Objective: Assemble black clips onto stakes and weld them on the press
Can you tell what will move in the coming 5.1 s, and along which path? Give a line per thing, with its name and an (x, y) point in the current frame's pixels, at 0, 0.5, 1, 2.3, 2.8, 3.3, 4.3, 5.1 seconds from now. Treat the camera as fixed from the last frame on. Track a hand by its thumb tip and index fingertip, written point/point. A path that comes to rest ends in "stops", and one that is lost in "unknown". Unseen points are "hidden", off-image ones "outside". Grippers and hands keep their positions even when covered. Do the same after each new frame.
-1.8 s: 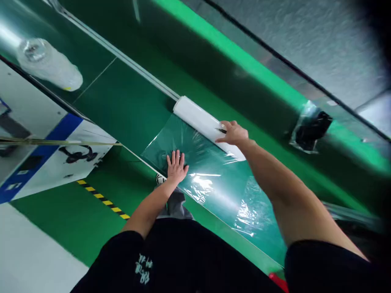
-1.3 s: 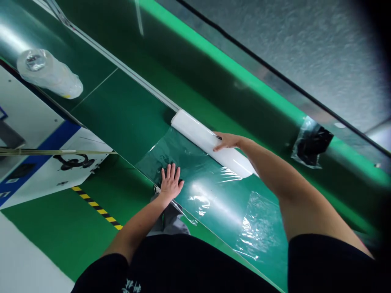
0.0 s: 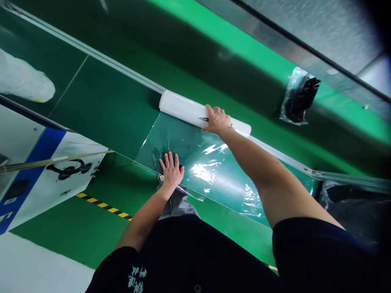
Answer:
black utility knife: (205, 120) (205, 120) (212, 120) (203, 120) (209, 120) (210, 122) (178, 122) (171, 121)
left hand: (183, 167)/(176, 154) (188, 160)/(183, 148) (192, 140)/(186, 127) (188, 139)/(182, 128) (188, 140)/(180, 128) (189, 141)/(183, 130) (187, 142)/(182, 131) (183, 140)/(179, 132)
right hand: (198, 128)/(206, 106) (198, 129)/(206, 106) (204, 124)/(209, 109) (196, 125)/(208, 106) (202, 124)/(209, 112) (203, 127)/(210, 116) (178, 125)/(177, 124) (172, 122)/(173, 121)

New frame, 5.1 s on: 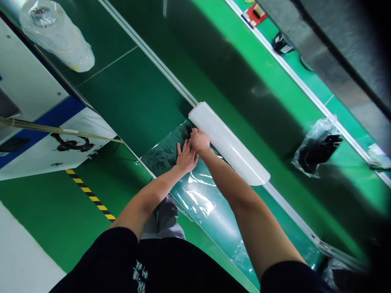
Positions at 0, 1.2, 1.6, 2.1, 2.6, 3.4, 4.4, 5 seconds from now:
black utility knife: (191, 132) (193, 129) (194, 131) (201, 138) (205, 143) (219, 157) (238, 179) (268, 199)
clear plastic film sheet: (192, 175) (191, 172) (191, 174) (190, 171) (191, 172) (188, 168) stops
left hand: (197, 155)/(195, 145) (182, 131)/(186, 123) (182, 130)/(186, 122) (181, 130)/(186, 122) (181, 130)/(185, 122) (181, 128)/(184, 120) stops
right hand: (192, 134)/(193, 133) (194, 134)/(192, 132) (196, 136)/(194, 132) (202, 142)/(199, 140) (208, 148)/(205, 145) (221, 163)/(217, 160) (247, 190)/(239, 183) (262, 199)/(262, 199)

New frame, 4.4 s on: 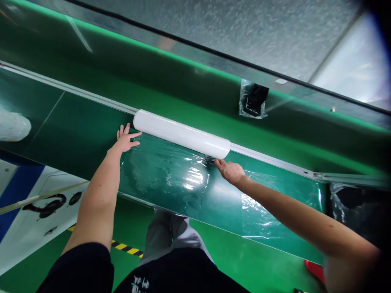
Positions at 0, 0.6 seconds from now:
black utility knife: (213, 160) (244, 165)
right hand: (223, 167)/(216, 163) (239, 168)/(241, 167)

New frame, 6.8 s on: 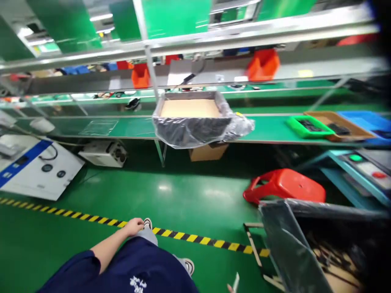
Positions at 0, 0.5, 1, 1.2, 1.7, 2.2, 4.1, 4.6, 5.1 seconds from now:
black utility knife: hidden (132, 162) (115, 135) (110, 129) (108, 131) (112, 128) hidden hidden hidden

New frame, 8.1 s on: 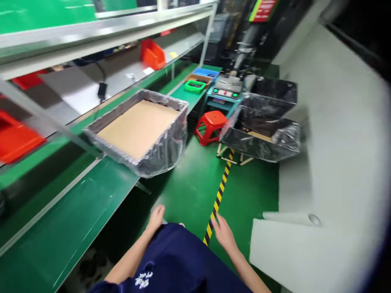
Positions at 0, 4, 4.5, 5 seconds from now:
red plastic stool: (211, 127) hidden hidden (214, 112)
left hand: (162, 206)/(165, 206) (202, 99)/(202, 94) unknown

